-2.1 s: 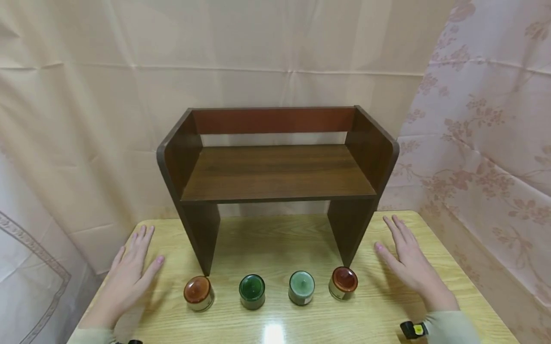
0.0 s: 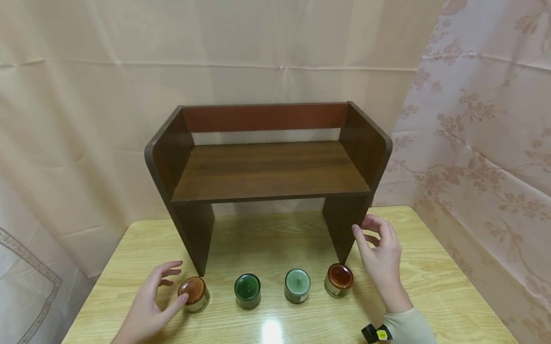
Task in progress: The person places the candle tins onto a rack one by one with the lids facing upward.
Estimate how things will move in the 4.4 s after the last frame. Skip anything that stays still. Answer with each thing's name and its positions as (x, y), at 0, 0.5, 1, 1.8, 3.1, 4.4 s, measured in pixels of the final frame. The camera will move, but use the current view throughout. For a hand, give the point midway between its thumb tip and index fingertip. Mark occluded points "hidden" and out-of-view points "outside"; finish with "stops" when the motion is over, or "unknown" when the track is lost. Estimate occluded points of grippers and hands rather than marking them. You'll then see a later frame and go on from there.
left hand: (186, 278) (193, 283) (198, 286) (202, 291) (202, 294) (199, 285)

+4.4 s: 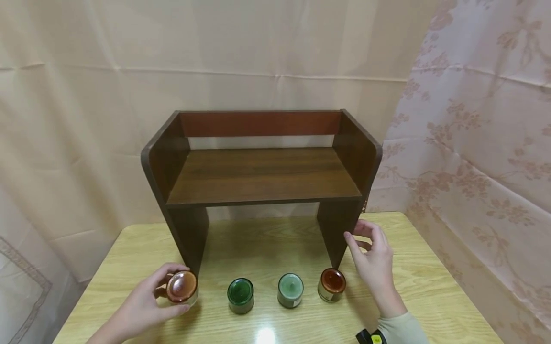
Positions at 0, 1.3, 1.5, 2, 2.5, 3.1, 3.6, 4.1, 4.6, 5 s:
amber candle jar with silver lid: (182, 289) (183, 276) (185, 274) (184, 271) (184, 268) (184, 263) (187, 261) (191, 258) (194, 256) (195, 253)
left hand: (192, 289) (189, 277) (192, 275) (193, 274) (194, 269) (191, 265) (191, 262) (194, 257) (197, 256) (200, 253)

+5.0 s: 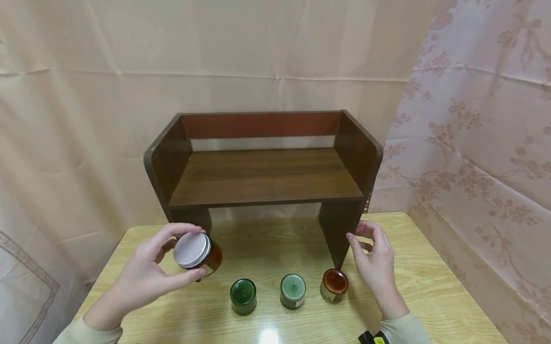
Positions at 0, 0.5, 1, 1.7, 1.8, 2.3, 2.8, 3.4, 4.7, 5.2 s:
amber candle jar with silver lid: (198, 253) (200, 237) (207, 204) (213, 177) (212, 176) (210, 169) (211, 166) stops
left hand: (202, 254) (205, 237) (212, 203) (219, 173) (220, 171) (218, 163) (217, 159) (213, 158) stops

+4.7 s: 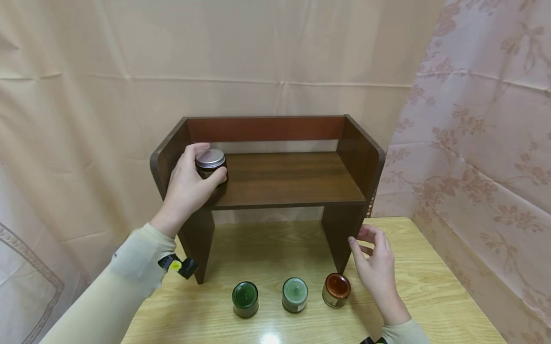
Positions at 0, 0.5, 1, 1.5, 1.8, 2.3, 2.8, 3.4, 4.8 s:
left hand: (217, 158) (216, 156) (215, 157) (214, 174) (210, 190) (206, 227) (221, 253) (234, 269) (251, 295)

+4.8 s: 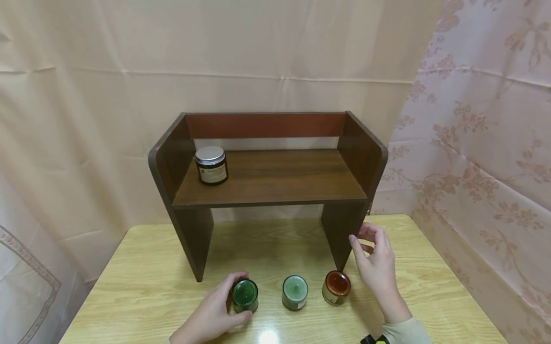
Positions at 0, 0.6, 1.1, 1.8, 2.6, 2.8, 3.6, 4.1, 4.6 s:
dark green candle jar with black lid: (245, 296) (245, 296) (245, 297) (244, 296) (242, 294) (242, 293) (244, 287) (237, 280) (238, 281)
left hand: (251, 294) (252, 294) (253, 297) (253, 297) (251, 296) (250, 296) (251, 290) (244, 283) (243, 283)

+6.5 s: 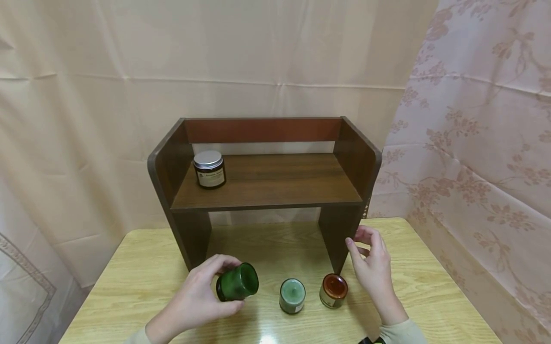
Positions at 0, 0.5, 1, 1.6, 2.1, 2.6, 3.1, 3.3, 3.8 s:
dark green candle jar with black lid: (238, 283) (238, 281) (239, 278) (241, 277) (242, 273) (241, 272) (237, 267) stops
left hand: (243, 285) (245, 283) (245, 281) (244, 279) (245, 274) (246, 269) (243, 264) stops

